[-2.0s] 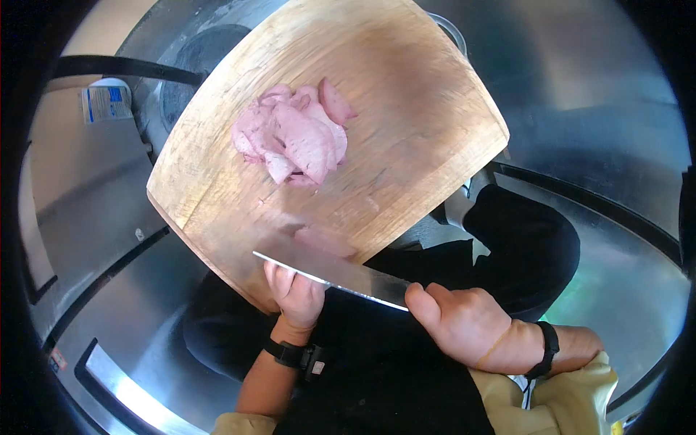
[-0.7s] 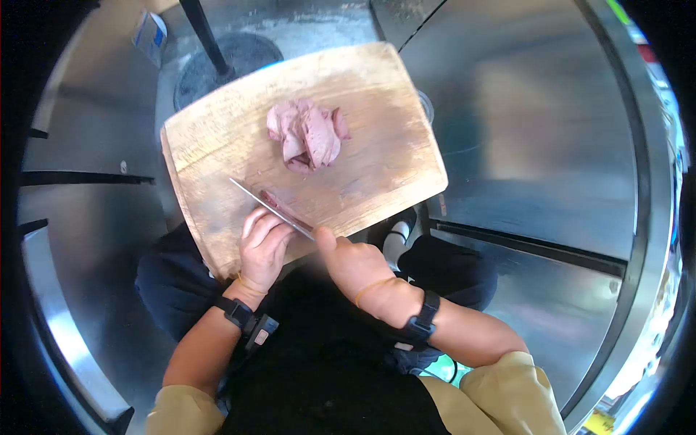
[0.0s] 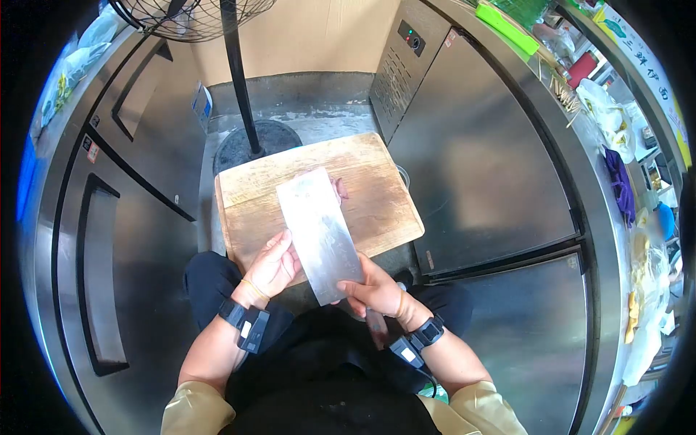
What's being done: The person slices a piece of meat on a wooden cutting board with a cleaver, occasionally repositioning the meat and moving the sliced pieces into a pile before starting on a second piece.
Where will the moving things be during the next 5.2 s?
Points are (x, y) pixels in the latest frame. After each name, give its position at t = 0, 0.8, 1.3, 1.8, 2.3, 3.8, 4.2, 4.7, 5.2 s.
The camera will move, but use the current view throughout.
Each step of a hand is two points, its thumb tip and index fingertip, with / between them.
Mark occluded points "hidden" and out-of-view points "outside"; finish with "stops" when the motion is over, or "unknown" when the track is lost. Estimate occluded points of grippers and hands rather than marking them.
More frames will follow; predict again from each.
steel cleaver with wooden handle: (322, 241) (383, 253) (334, 250) (320, 255) (318, 260) (314, 251) (295, 242) (308, 220) (363, 238)
left hand: (286, 232)/(305, 226) (298, 224)/(295, 207) (301, 260)/(306, 245) (293, 265)/(295, 256) (289, 265)/(288, 255) (299, 256)/(304, 248) (297, 258)/(300, 251) (275, 220)/(290, 212) (296, 219)/(304, 213)
right hand: (339, 284)/(336, 257) (387, 289)/(389, 269) (370, 289)/(368, 277) (360, 286)/(358, 275) (358, 287)/(355, 275) (344, 278)/(344, 266) (333, 270)/(332, 263) (333, 268)/(335, 246) (370, 280)/(365, 254)

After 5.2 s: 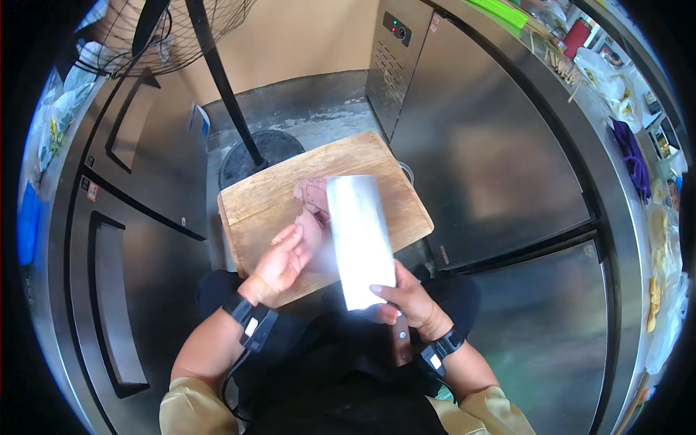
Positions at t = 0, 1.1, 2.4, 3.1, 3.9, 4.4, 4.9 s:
steel cleaver with wooden handle: (362, 246) (343, 260) (335, 261) (334, 261) stops
chunk of pink meat: hidden (311, 260) (303, 260) (289, 260) (296, 260) (300, 264) (293, 264)
large pink meat slice: (310, 231) (316, 198) stops
left hand: (296, 231)/(304, 224) (312, 267)/(307, 249) (295, 263)/(298, 256) (283, 264)/(278, 255) (294, 265)/(286, 250) (297, 264)/(296, 247) (295, 272)/(287, 256)
right hand: (373, 289)/(367, 261) (361, 294)/(365, 283) (353, 295)/(356, 280) (354, 294)/(356, 279) (346, 300)/(351, 286) (348, 299)/(352, 279) (350, 296)/(355, 277)

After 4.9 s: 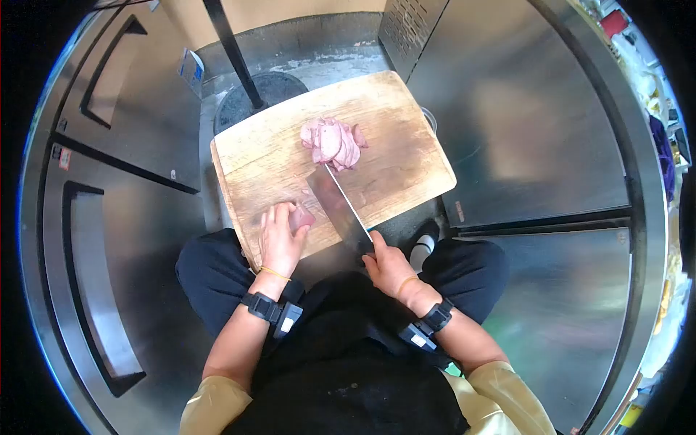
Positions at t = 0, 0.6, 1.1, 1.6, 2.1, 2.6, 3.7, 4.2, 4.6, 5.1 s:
steel cleaver with wooden handle: (343, 213) (340, 216) (321, 237) (317, 228) (314, 226) (310, 220) (312, 233) (372, 237) (344, 218) (315, 229)
left hand: (302, 228)/(293, 209) (309, 232)/(298, 217) (302, 237)/(304, 220) (303, 237)/(301, 224) (302, 238)/(300, 223) (302, 236)/(300, 224) (263, 218)/(287, 208) (283, 189)/(282, 179) (304, 235)/(296, 217) (302, 236)/(301, 220)
right hand: (365, 256)/(371, 234) (369, 259)/(369, 243) (376, 277)/(359, 251) (369, 263)/(355, 241) (369, 260)/(353, 238) (365, 249)/(352, 233) (339, 285)/(327, 250) (388, 284)/(382, 254) (378, 263)/(376, 247) (374, 258)/(361, 242)

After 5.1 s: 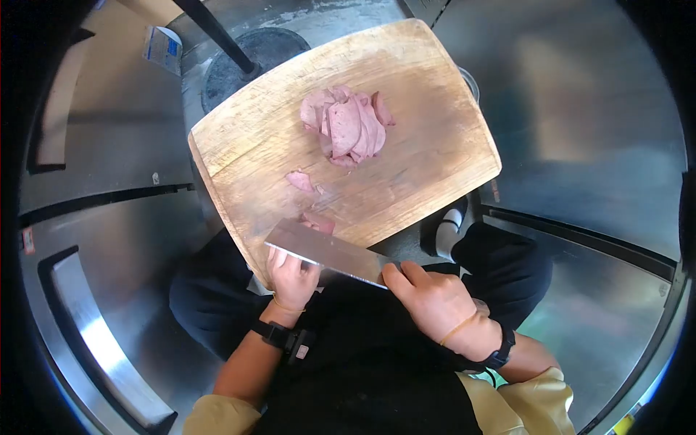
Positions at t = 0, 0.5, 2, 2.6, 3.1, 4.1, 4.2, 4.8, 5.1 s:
steel cleaver with wooden handle: (333, 253) (334, 252) (338, 214) (338, 252) (335, 242) (337, 254) (335, 251) (300, 228) (302, 246)
small pink meat slice: hidden hidden hidden hidden hidden hidden hidden (291, 211) (276, 222)
left hand: (316, 249)/(312, 232) (316, 251)/(312, 237) (319, 245)/(312, 232) (316, 248)/(310, 232) (313, 244)/(309, 235) (313, 248)/(308, 235) (314, 249)/(309, 236) (315, 248)/(309, 236) (268, 240)/(264, 230)
right hand: (408, 288)/(394, 271) (405, 287)/(392, 267) (399, 261)/(390, 247) (407, 285)/(400, 271) (395, 273)/(391, 264) (404, 286)/(399, 275) (402, 284)/(397, 272) (364, 244)/(352, 232) (380, 257)/(366, 244)

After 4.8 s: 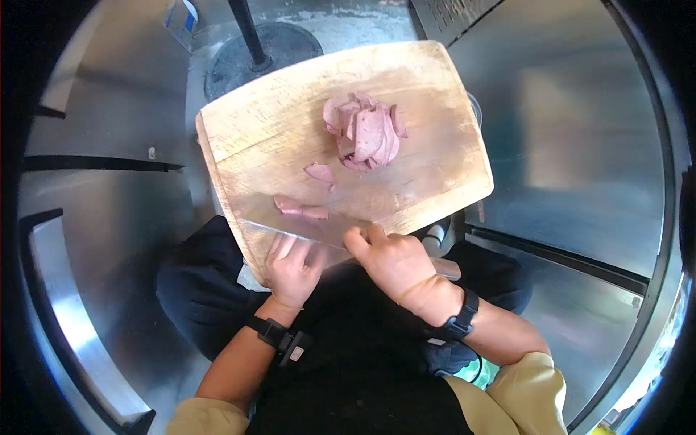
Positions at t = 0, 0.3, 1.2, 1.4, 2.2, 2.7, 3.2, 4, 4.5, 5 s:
steel cleaver with wooden handle: (311, 226) (319, 243) (372, 251) (397, 262) (394, 232) (341, 259) (340, 253) (328, 243) (348, 247) (346, 257)
chunk of pink meat: hidden hidden hidden (310, 244) (313, 243) (320, 229) (320, 225) (319, 224) (321, 245) (327, 236)
small pink meat slice: (298, 208) (287, 217) (312, 174) (305, 176) (278, 182) stops
left hand: (319, 248)/(316, 235) (275, 234)/(272, 224) (326, 182)/(325, 163) (329, 195)/(336, 175) (320, 262)/(318, 242) (318, 251)/(323, 238) (315, 250)/(322, 237) (314, 248)/(316, 234) (323, 251)/(319, 240) (314, 249)/(314, 235)
right hand: (372, 248)/(362, 235) (393, 260)/(384, 246) (435, 273)/(431, 260) (456, 290)/(452, 278) (420, 284)/(421, 273) (411, 298)/(399, 277) (403, 295)/(396, 273) (389, 280)/(386, 268) (412, 288)/(402, 274) (410, 294)/(403, 279)

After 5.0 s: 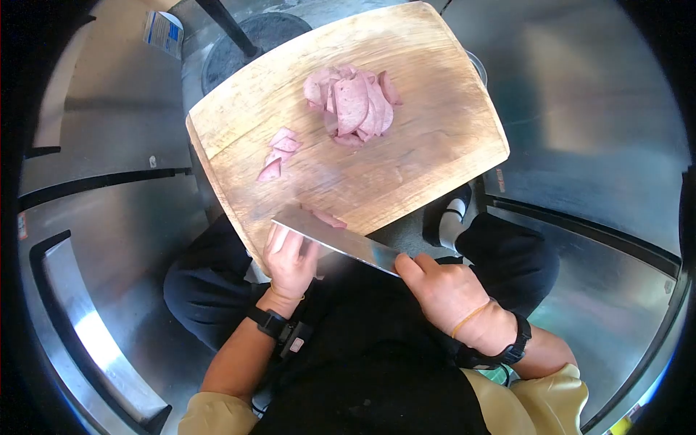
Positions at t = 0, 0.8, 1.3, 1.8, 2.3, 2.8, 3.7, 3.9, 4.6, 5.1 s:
steel cleaver with wooden handle: (341, 241) (315, 224) (357, 273) (359, 291) (417, 251) (397, 236) (376, 310) (414, 259) (389, 250) (387, 244)
chunk of pink meat: (323, 220) hidden hidden hidden (308, 238) (308, 240) (298, 382) (279, 323) (263, 278) (274, 266)
small pink meat slice: hidden (301, 199) (324, 228) (313, 203) (291, 145) stops
left hand: (313, 235)/(310, 220) (312, 237)/(308, 221) (282, 242)/(274, 207) (325, 234)/(324, 215) (298, 206)/(290, 184) (318, 240)/(310, 224) (294, 376)/(302, 369) (293, 322)/(282, 298) (268, 277)/(270, 238) (289, 268)/(287, 241)
right hand: (416, 279)/(406, 262) (389, 247)/(378, 235) (439, 294)/(421, 276) (435, 315)/(419, 298) (455, 308)/(451, 293) (434, 289)/(434, 272) (415, 330)/(409, 321) (435, 308)/(435, 292) (402, 301)/(403, 274) (392, 302)/(403, 277)

